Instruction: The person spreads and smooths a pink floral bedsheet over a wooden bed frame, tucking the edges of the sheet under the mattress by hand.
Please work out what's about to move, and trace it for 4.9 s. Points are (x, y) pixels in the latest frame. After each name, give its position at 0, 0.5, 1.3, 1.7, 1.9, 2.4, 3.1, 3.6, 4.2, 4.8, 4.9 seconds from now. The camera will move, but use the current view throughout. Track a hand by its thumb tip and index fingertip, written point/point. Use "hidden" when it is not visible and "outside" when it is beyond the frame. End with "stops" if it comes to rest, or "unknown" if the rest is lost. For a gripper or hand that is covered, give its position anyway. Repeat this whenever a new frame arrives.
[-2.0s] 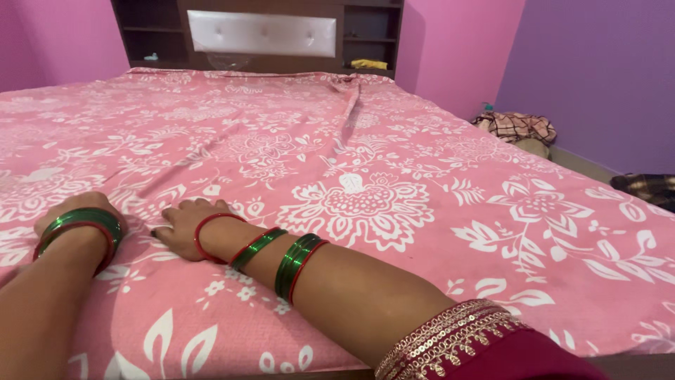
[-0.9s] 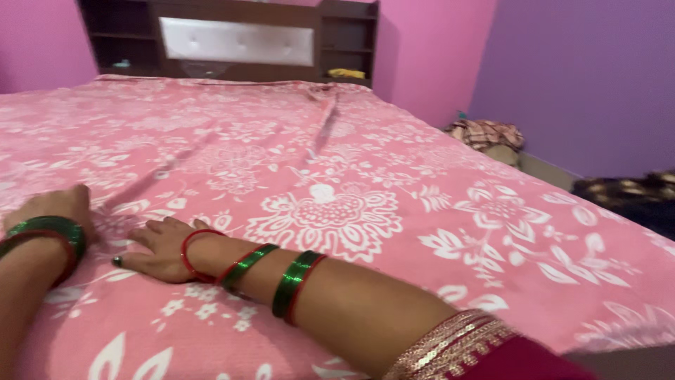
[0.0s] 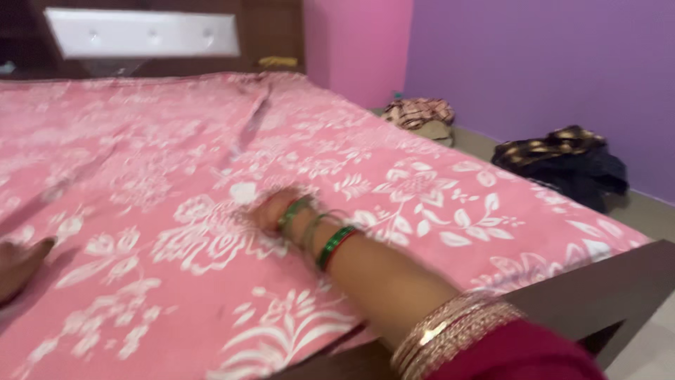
pink floral bedsheet: (211, 188) (229, 177) (215, 179) (203, 182) (203, 185) (203, 184) (256, 187) (272, 190) (260, 187) (275, 199) (281, 201)
left hand: (93, 222)/(57, 220) (68, 194)/(71, 204) (100, 230)/(71, 219) (86, 219)/(45, 222) (205, 245)/(174, 228) (77, 297)/(34, 273) (282, 315)/(271, 248) (295, 252)/(288, 229) (347, 248)/(346, 219) (351, 249)/(355, 222) (351, 250)/(355, 222)
right hand: (193, 219)/(211, 191) (194, 216)/(192, 180) (214, 221)/(231, 194) (217, 242)/(235, 205) (217, 241)/(238, 205) (222, 242)/(241, 209) (394, 315)/(356, 241) (460, 304)/(433, 286) (433, 302)/(421, 292) (443, 292)/(435, 289) (442, 305)/(434, 300)

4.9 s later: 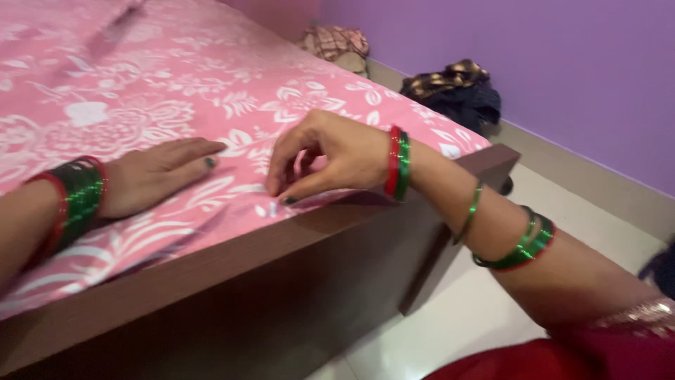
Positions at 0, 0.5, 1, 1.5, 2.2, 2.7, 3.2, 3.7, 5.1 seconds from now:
pink floral bedsheet: (93, 110) (97, 107) (93, 100) (94, 99) (63, 96) (41, 87) (42, 94) outside outside
left hand: (213, 168)/(223, 143) (216, 172)/(224, 142) (239, 185)/(254, 153) (244, 189)/(260, 156) (238, 179)/(254, 152) (228, 170)/(249, 152) (225, 175)/(249, 161) (107, 241)/(127, 230) outside
right hand: (288, 198)/(280, 195) (298, 214)/(287, 217) (350, 179)/(343, 181) (342, 191)/(348, 198) (248, 216)/(247, 227) (144, 249)/(141, 252) (95, 252)/(85, 235) (106, 294)/(113, 282) (56, 280)/(105, 273)

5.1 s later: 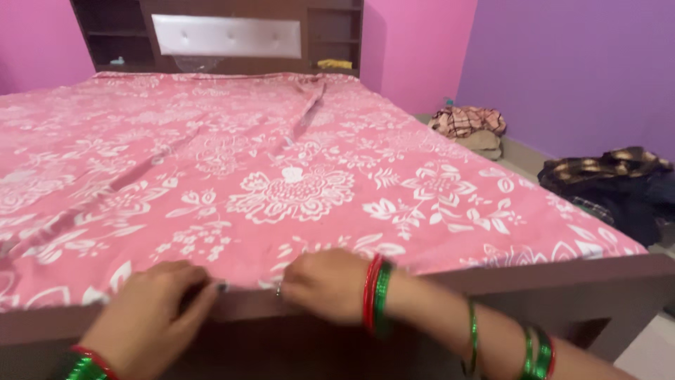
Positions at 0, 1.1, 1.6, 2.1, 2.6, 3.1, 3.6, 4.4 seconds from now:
pink floral bedsheet: (274, 169) (280, 163) (280, 164) (286, 165) (299, 164) (332, 180) (343, 166) (318, 163)
left hand: (216, 284)/(205, 291) (375, 306)/(362, 281) (371, 296)/(356, 288) (374, 303)/(355, 287) (380, 296)/(366, 277) (456, 294)/(448, 275) (492, 292)/(476, 278) (477, 286)/(465, 279)
right hand: (284, 281)/(301, 285) (452, 265)/(462, 271) (420, 270)/(418, 280) (487, 251)/(498, 268) (478, 253)/(500, 264) (483, 265)/(489, 276) (498, 259)/(509, 274) (510, 241)/(537, 262)

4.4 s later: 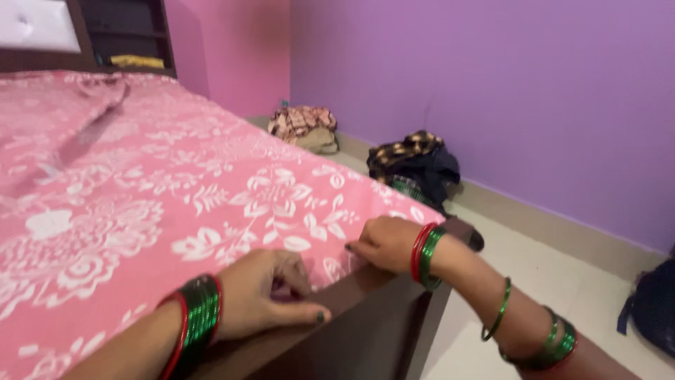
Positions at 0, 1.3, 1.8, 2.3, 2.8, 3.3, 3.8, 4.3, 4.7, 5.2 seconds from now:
pink floral bedsheet: (63, 213) (26, 215) (12, 227) outside outside outside outside outside outside outside
left hand: (321, 318)/(310, 309) (313, 278)/(297, 291) (226, 270)/(230, 260) (110, 300)/(131, 259) (88, 292)/(116, 271) (91, 292)/(120, 276) (102, 313)/(134, 266) (118, 329)/(157, 276) (145, 326)/(177, 267) (153, 354)/(201, 297)
right hand: (349, 245)/(377, 258) (330, 283)/(321, 290) (265, 313)/(269, 316) outside outside outside outside outside outside (252, 311)/(287, 319)

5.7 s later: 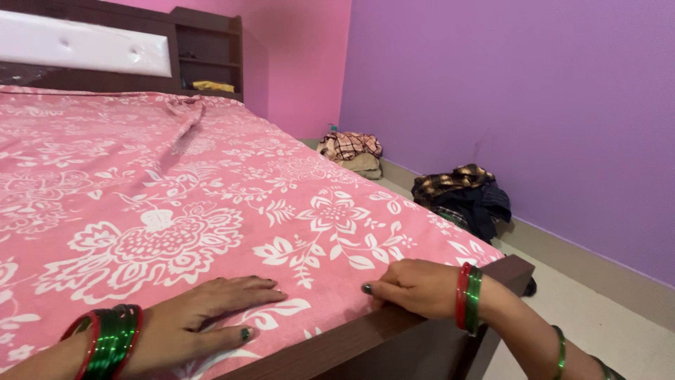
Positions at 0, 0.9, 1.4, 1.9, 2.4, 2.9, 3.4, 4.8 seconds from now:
pink floral bedsheet: (156, 213) (162, 215) (144, 214) (133, 221) (127, 228) (118, 220) (113, 214) (119, 221)
left hand: (247, 337)/(282, 295) (205, 313)/(228, 276) (211, 359)/(229, 288) outside/(214, 293) outside/(195, 309) (140, 367)/(153, 302) (160, 348)/(169, 290) outside
right hand: (370, 287)/(389, 310) (307, 319)/(307, 337) (251, 358)/(222, 283) (272, 359)/(230, 287) (302, 349)/(250, 282) (218, 365)/(203, 293) (179, 337)/(174, 282) outside

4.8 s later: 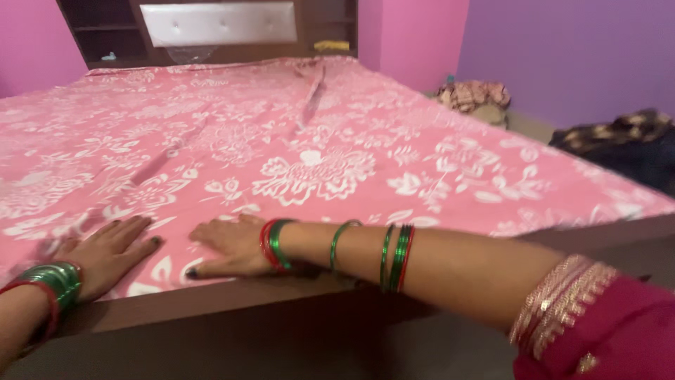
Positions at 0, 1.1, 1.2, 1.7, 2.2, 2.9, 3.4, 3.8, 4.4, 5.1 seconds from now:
pink floral bedsheet: (287, 154) (258, 147) (247, 148) (186, 147) (189, 146) (213, 147) (174, 147) (143, 144) (192, 150) (227, 161)
left hand: (157, 244)/(149, 220) (129, 266)/(142, 226) (129, 262)/(139, 224) (18, 244)/(32, 216) outside outside outside outside outside outside
right hand: (190, 273)/(190, 233) (141, 295)/(124, 277) (140, 294)/(122, 278) (29, 304)/(8, 276) outside outside outside outside outside outside

